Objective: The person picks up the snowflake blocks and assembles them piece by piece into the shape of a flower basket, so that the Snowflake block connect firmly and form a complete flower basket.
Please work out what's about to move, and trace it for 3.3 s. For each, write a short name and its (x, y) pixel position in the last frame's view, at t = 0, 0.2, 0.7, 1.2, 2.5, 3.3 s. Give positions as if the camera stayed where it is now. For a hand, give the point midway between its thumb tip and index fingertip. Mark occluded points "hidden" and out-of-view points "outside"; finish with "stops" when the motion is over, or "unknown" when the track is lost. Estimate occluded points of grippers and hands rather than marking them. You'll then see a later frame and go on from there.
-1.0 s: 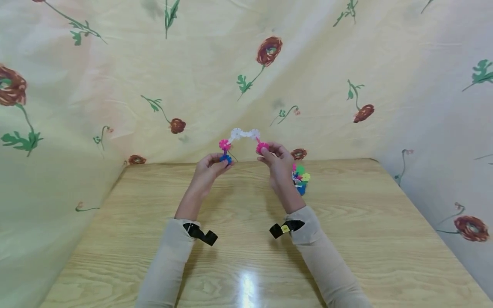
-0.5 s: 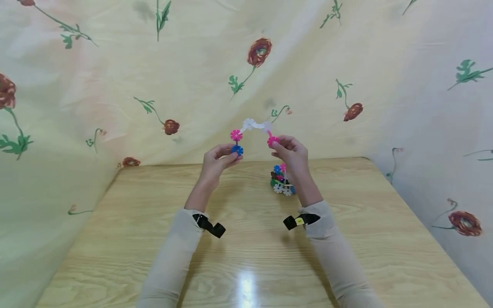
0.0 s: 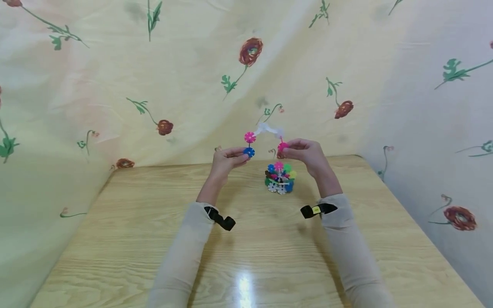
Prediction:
arched basket handle of white, pink and blue snowflake blocks: (267, 130) (272, 136) (276, 151) (279, 153) stops
left hand: (254, 152) (260, 158) (266, 169) stops
right hand: (292, 148) (298, 153) (301, 161) (305, 165) (306, 169) (304, 170)

